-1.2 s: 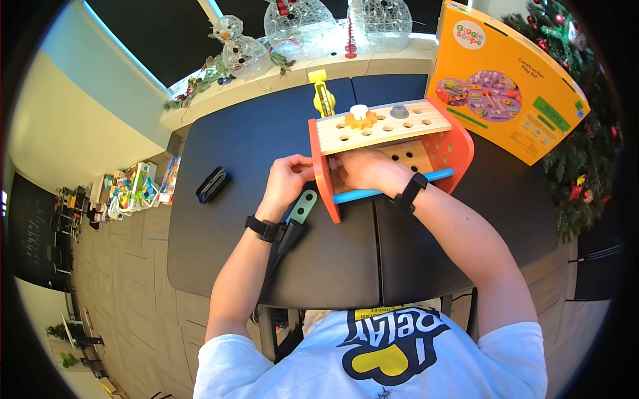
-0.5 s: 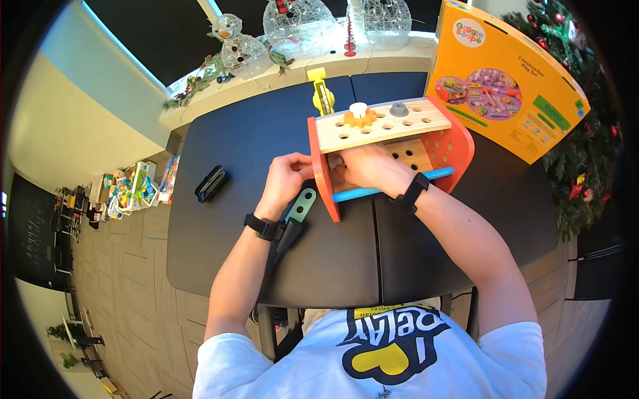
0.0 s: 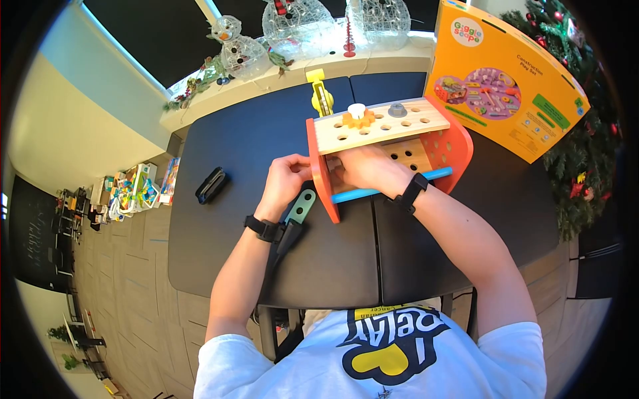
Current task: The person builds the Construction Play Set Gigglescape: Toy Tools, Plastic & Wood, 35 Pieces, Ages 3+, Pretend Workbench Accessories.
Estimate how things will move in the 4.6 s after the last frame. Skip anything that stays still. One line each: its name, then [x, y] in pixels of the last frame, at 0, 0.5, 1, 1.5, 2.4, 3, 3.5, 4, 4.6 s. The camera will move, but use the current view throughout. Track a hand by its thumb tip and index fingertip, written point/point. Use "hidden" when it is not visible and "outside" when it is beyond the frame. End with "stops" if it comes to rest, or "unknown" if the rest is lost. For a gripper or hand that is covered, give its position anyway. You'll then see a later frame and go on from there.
wooden toy workbench with red sides: [386, 150] [386, 150] [386, 150] [387, 150] [379, 128] [375, 134] stops
teal three-hole strip: [302, 206] [302, 206] [302, 206] [302, 206] [302, 206] [302, 206] [297, 203] [315, 143] [326, 137]
white toy bolt: [332, 163] [331, 162] [331, 162] [299, 125] [299, 125] [299, 125] [299, 125] hidden hidden
left hand: [316, 167]/[316, 164] [315, 167]/[316, 163] [316, 167]/[315, 163] [306, 132]/[323, 151] [315, 154]/[307, 119] [303, 171]/[309, 141] [296, 213]/[288, 197] [312, 157]/[313, 136] [289, 140]/[283, 123]
right hand: [340, 170]/[333, 154] [339, 171]/[332, 154] [337, 166]/[331, 155] [455, 102]/[459, 81] [450, 140]/[442, 105] [445, 146]/[438, 125] [448, 121]/[441, 110] [443, 112]/[433, 104] [443, 115]/[437, 104]

